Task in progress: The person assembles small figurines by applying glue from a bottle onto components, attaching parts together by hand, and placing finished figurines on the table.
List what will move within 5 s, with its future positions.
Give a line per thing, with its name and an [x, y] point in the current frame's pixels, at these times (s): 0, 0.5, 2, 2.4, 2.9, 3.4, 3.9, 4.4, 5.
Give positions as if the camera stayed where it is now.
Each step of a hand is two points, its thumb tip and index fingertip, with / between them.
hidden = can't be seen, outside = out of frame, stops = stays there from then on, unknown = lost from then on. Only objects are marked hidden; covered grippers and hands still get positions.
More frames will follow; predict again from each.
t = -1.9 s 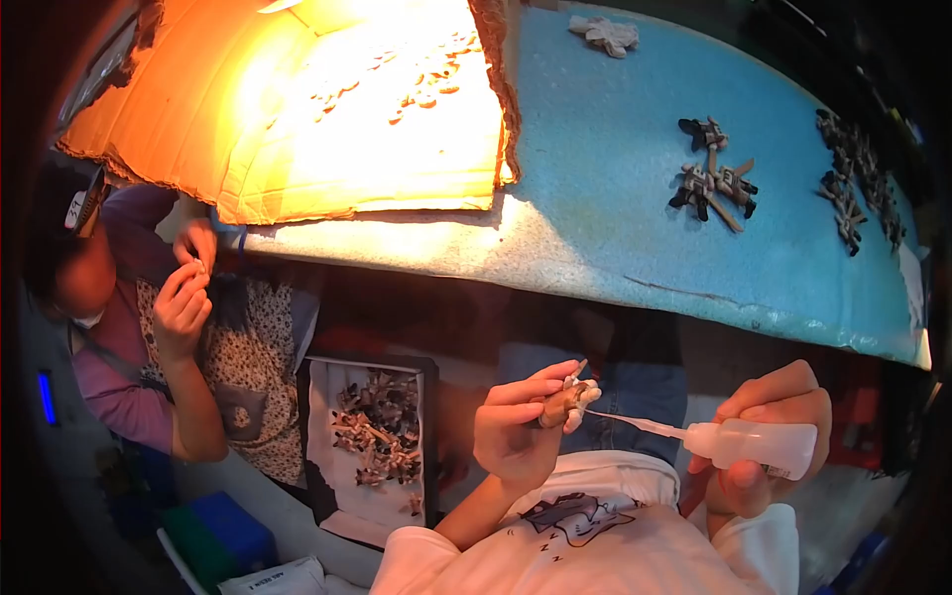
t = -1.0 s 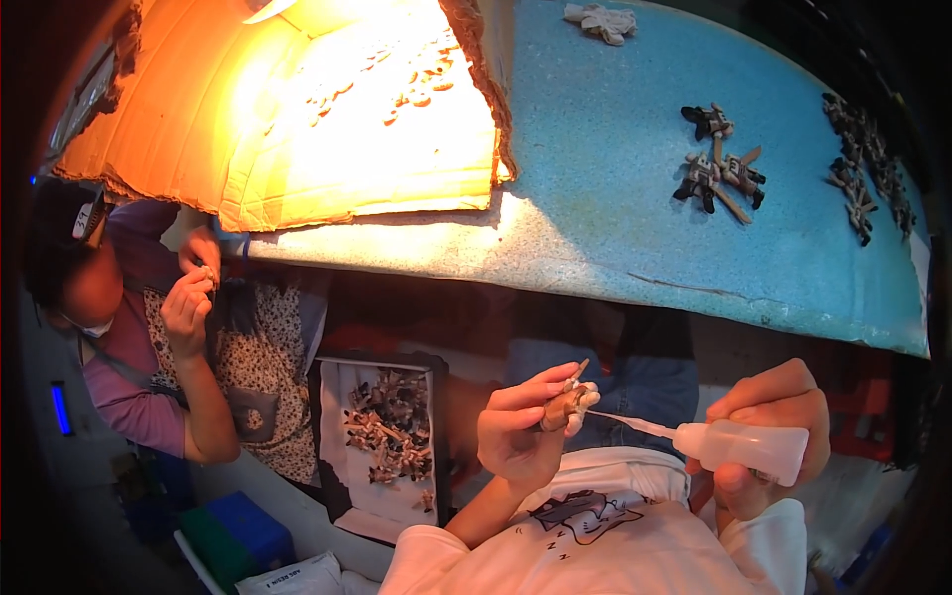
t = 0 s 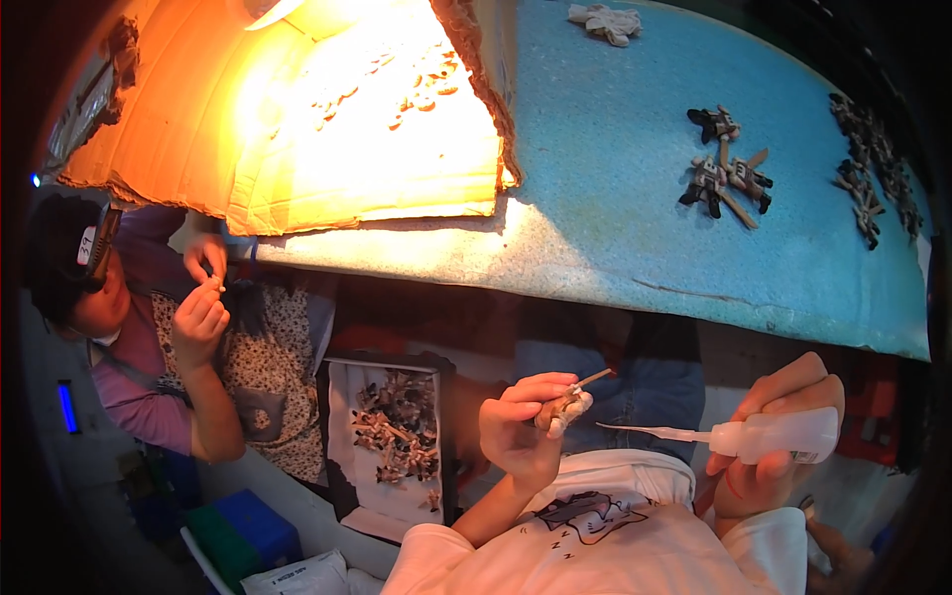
translucent glue bottle: [776, 437] [756, 443] [758, 466] [732, 479] [731, 474] [734, 496] [712, 494] [713, 495] [719, 484]
right hand: [763, 474]/[772, 407] [719, 473]/[752, 414] [696, 516]/[756, 438] [655, 518]/[724, 451] [661, 522]/[727, 440] [666, 548]/[724, 469] [633, 532]/[702, 465] [636, 539]/[703, 469] [645, 523]/[710, 461]

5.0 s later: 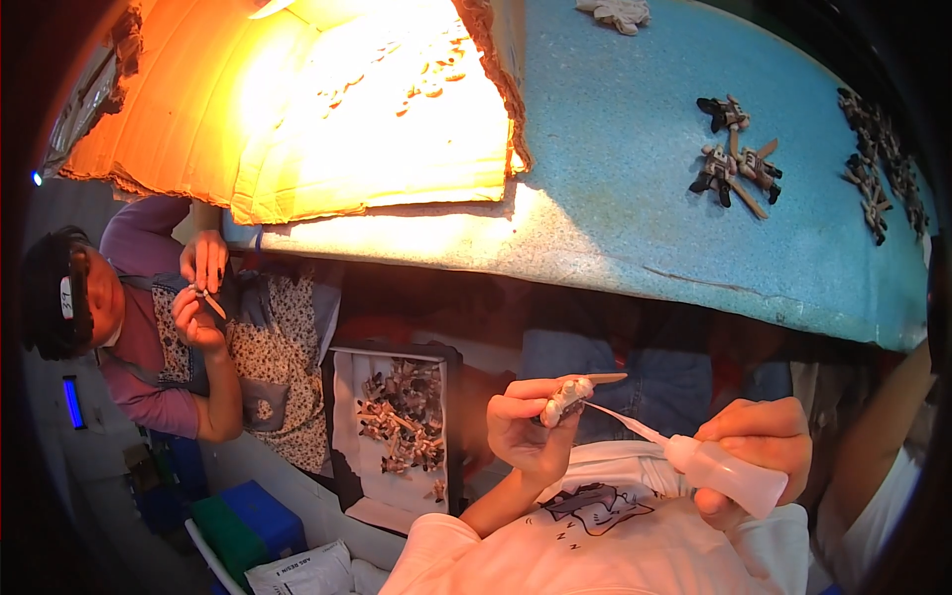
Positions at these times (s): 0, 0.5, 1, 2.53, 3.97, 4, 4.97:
translucent glue bottle: [729, 475] [728, 476] [720, 475] [779, 348] [844, 347] [844, 346] [807, 446]
small figurine with sword: [565, 400] [566, 399] [565, 398] [223, 229] hidden hidden hidden
small figurine with sword: [716, 170] [716, 170] [716, 170] [716, 170] [701, 177] [701, 177] [620, 357]
left hand: [571, 410]/[539, 408] [572, 413]/[535, 408] [574, 412]/[536, 408] [239, 225]/[225, 232] [710, 187]/[682, 163] [710, 191]/[681, 166] [612, 373]/[604, 351]
right hand: [654, 514]/[720, 450] [652, 514]/[719, 444] [653, 514]/[716, 448] [810, 358]/[772, 327] [861, 352]/[845, 323] [861, 351]/[844, 322] [777, 475]/[809, 405]

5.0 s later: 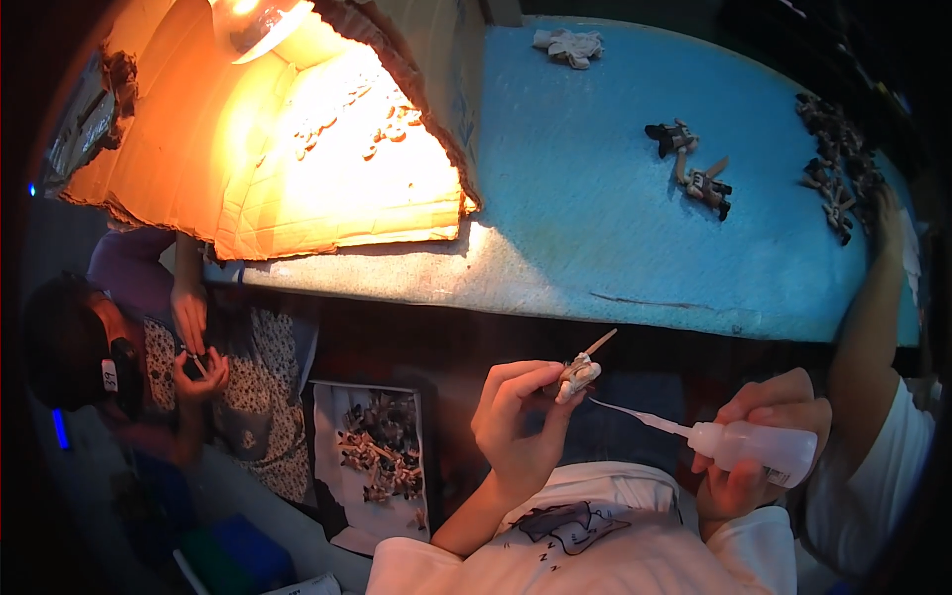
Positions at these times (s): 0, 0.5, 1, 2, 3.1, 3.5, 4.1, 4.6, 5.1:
translucent glue bottle: [759, 449] [721, 461] [711, 464] [737, 444] [717, 474] [725, 477] [726, 476] [723, 477] [722, 488]
small figurine with sword: [576, 378] [566, 391] [565, 396] [553, 403] [561, 412] stops
left hand: [570, 394]/[558, 373] [559, 400]/[546, 392] [556, 403]/[544, 394] [558, 410]/[536, 400] [559, 409]/[541, 404] [565, 420]/[540, 406] [568, 427]/[540, 412] stops
right hand: [724, 479]/[760, 410] [670, 490]/[720, 423] [643, 497]/[695, 435] [708, 486]/[739, 414] [651, 516]/[699, 451] [662, 521]/[708, 456] [659, 523]/[716, 454] [655, 523]/[715, 450] [672, 549]/[716, 465]

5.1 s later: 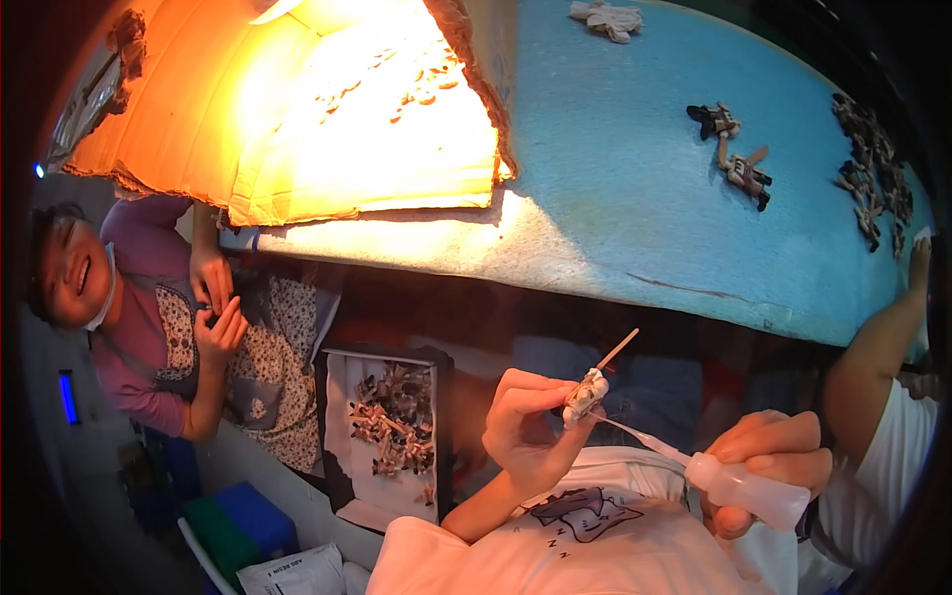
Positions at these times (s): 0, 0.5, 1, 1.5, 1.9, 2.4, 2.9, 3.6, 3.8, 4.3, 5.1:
translucent glue bottle: [751, 491] [719, 495] [732, 494] [722, 491] [722, 495] [725, 489] [734, 483] [798, 460] [824, 428] [838, 312] [821, 199]
small figurine with sword: [585, 397] [580, 398] [579, 400] [577, 401] [576, 401] [575, 400] [579, 398] [575, 393] [578, 387] [598, 353] [566, 236]
left hand: [595, 413]/[565, 394] [594, 414]/[564, 396] [591, 414]/[563, 397] [587, 417]/[562, 397] [585, 416]/[560, 396] [586, 415]/[563, 396] [588, 415]/[563, 396] [587, 411]/[564, 395] [589, 407]/[568, 392] [609, 373]/[586, 358] [574, 255]/[556, 229]
right hand: [696, 551]/[746, 466] [654, 529]/[715, 471] [665, 533]/[726, 468] [657, 527]/[717, 462] [652, 524]/[710, 468] [657, 521]/[719, 463] [668, 517]/[730, 459] [782, 494]/[800, 423] [827, 454]/[827, 397] [859, 326]/[837, 291] [843, 204]/[819, 186]

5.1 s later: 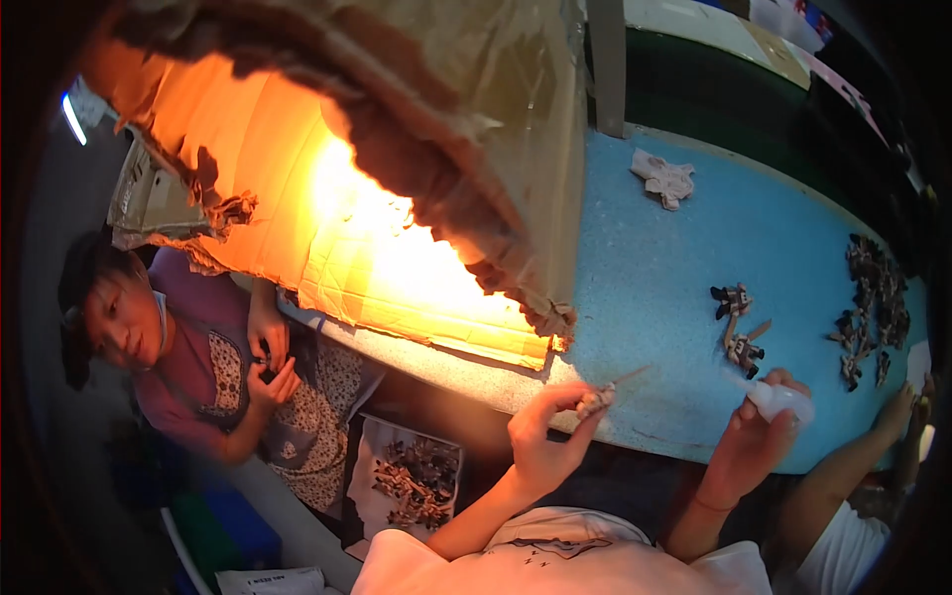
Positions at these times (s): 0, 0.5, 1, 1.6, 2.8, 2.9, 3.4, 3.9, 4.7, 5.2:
translucent glue bottle: [781, 402] [740, 398] [707, 348] [667, 258] hidden hidden hidden hidden hidden hidden
small figurine with sword: [595, 400] [561, 458] [527, 473] [473, 472] [407, 479] [403, 475] [406, 478] [420, 486] [440, 484] [439, 488]
small gray figurine part: hidden hidden hidden hidden hidden hidden hidden hidden [525, 226] [487, 319]
small oval figurine part: hidden hidden hidden hidden hidden hidden hidden [448, 252] [416, 307] [416, 307]
left hand: [598, 412]/[589, 397] [572, 465]/[555, 451] [537, 484]/[522, 470] [486, 481]/[467, 470] [416, 489]/[396, 476] [413, 485]/[392, 471] [413, 490]/[400, 477] [438, 498]/[418, 485] [449, 496]/[433, 481] [451, 500]/[433, 484]
right hand: [791, 415]/[787, 384] [739, 406]/[747, 377] [724, 352]/[714, 320] [655, 268]/[675, 233] [514, 158]/[529, 142] [519, 154]/[534, 134] [494, 181]/[496, 149] [476, 236]/[460, 219] [518, 227]/[532, 229] [493, 319]/[485, 300]

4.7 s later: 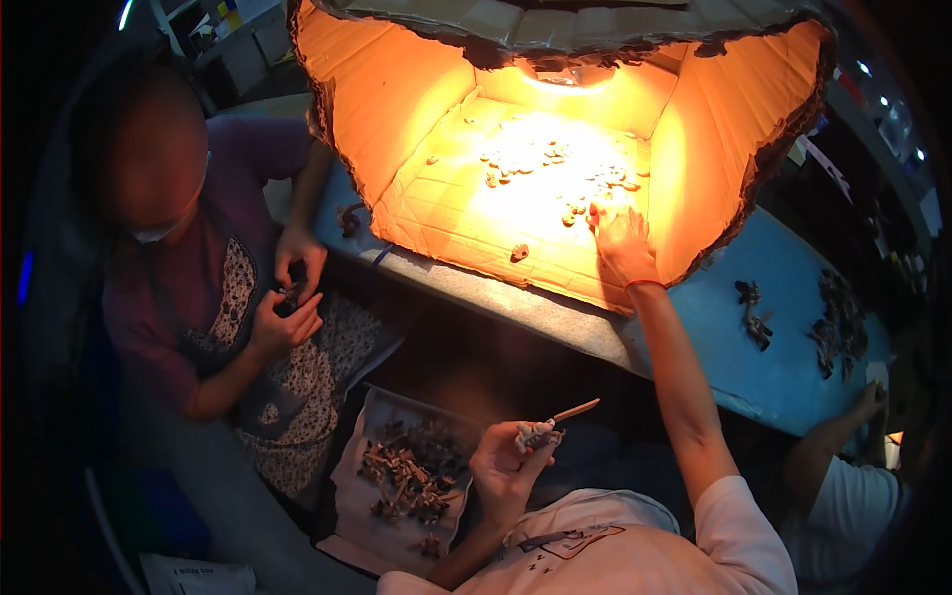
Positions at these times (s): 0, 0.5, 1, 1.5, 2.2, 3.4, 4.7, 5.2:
small figurine with sword: [537, 436] [536, 441] [584, 420] [666, 398] [671, 402] [682, 416] [715, 424] [714, 435]
small gray figurine part: [595, 217] [591, 274] [691, 357] [711, 411] [702, 410] [697, 423] [715, 427] [714, 437]
left hand: [547, 448]/[530, 432] [547, 453]/[530, 436] [594, 427]/[580, 413] [662, 404]/[664, 398] [663, 409]/[671, 404] [664, 419]/[681, 416] [706, 444]/[718, 400] [708, 450]/[720, 413]
right hand: [592, 216]/[598, 221] [599, 274]/[591, 257] [694, 360]/[684, 353] [719, 411]/[715, 398] [710, 414]/[705, 395] [699, 429]/[707, 413] [720, 442]/[733, 429] [722, 454]/[733, 440]

